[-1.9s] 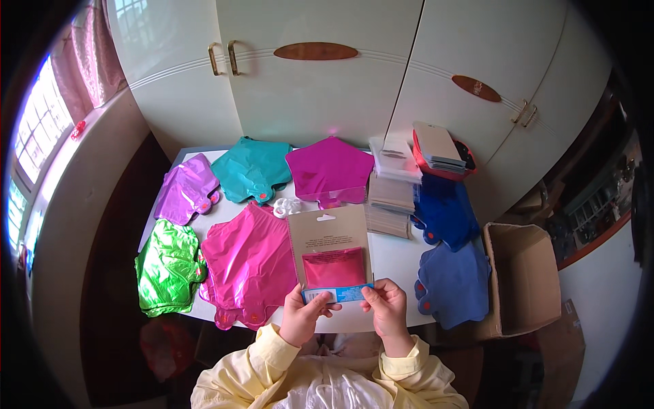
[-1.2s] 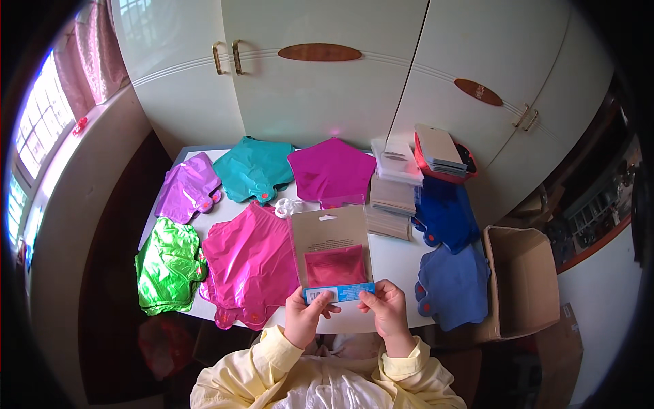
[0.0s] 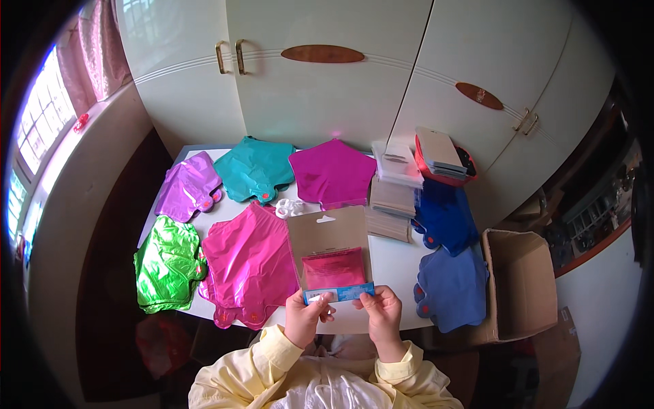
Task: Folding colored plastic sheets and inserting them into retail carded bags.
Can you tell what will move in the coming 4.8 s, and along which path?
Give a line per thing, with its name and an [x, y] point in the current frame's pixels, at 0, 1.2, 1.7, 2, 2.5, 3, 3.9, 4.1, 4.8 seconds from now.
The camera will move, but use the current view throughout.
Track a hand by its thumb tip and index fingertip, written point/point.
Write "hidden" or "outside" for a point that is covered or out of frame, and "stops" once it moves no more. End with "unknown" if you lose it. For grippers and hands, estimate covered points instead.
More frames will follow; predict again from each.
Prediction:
carded bag with folded pink sheet: [331, 257] [343, 297] [340, 311] [342, 315] [338, 309] [340, 310] [348, 318] [346, 314] [351, 285]
left hand: [326, 294]/[327, 295] [306, 315]/[307, 310] [302, 320]/[304, 316] [302, 322]/[307, 314] [301, 318]/[303, 312] [301, 316]/[302, 311] [306, 321]/[308, 317] [304, 319]/[303, 316] [322, 314]/[328, 299]
right hand: [364, 294]/[364, 292] [409, 304]/[403, 281] [392, 312]/[389, 311] [397, 318]/[389, 317] [390, 309]/[387, 305] [394, 317]/[384, 315] [404, 331]/[386, 323] [409, 315]/[398, 313] [382, 273]/[384, 255]

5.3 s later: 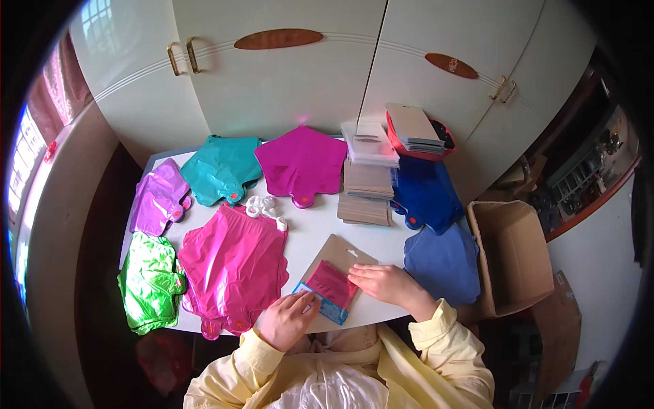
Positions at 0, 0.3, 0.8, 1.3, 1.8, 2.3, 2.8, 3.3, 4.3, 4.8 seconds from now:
left hand: [309, 313]/[317, 301] [313, 318]/[321, 307] [330, 307]/[329, 297] [324, 307]/[323, 305] [326, 311]/[326, 307] [325, 314]/[326, 308] [333, 317]/[334, 312] [352, 317]/[350, 314] [303, 340]/[305, 327] [303, 319]/[296, 319]
right hand: [363, 283]/[352, 276] [356, 268]/[347, 263] [382, 210]/[385, 209] [371, 341]/[367, 338] [359, 310]/[359, 305] [356, 306]/[350, 291] [363, 297]/[350, 293] [362, 298]/[348, 292] [356, 328]/[350, 305] [351, 312]/[350, 297]

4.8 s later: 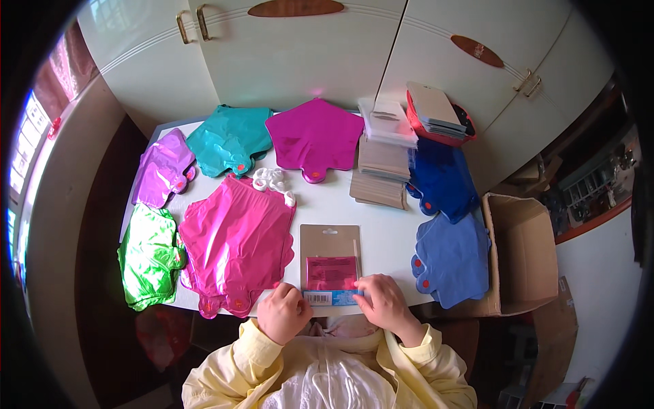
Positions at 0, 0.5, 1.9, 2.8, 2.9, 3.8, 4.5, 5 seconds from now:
left hand: [305, 302]/[298, 302] [326, 301]/[306, 299] outside [194, 315]/[194, 313] [195, 313]/[195, 313] [190, 313]/[193, 315] [215, 291]/[211, 278] [222, 286]/[214, 281]
right hand: [356, 297]/[356, 282] [353, 291]/[377, 260] [515, 262]/[515, 264] [221, 287]/[224, 287] [221, 281]/[221, 279] [221, 279]/[228, 274] [220, 280]/[228, 270] [229, 250]/[226, 247]

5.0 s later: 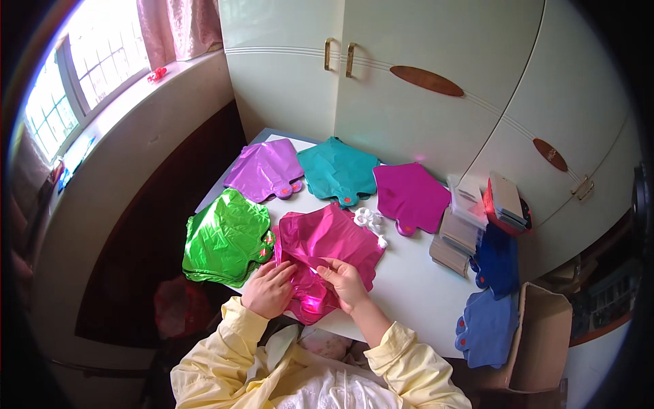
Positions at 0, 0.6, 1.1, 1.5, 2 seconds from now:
pink star-shaped foil sheet: [332, 247] [408, 215] [463, 257] [403, 299] [408, 301]
left hand: [294, 292]/[289, 285] [305, 305]/[310, 271] [296, 306]/[304, 278] [360, 332]/[380, 313] [378, 334]/[397, 310]
right hand: [319, 265]/[315, 260] [474, 181]/[462, 179] [434, 323]/[439, 322] [366, 341]/[368, 334] [451, 324]/[466, 317]

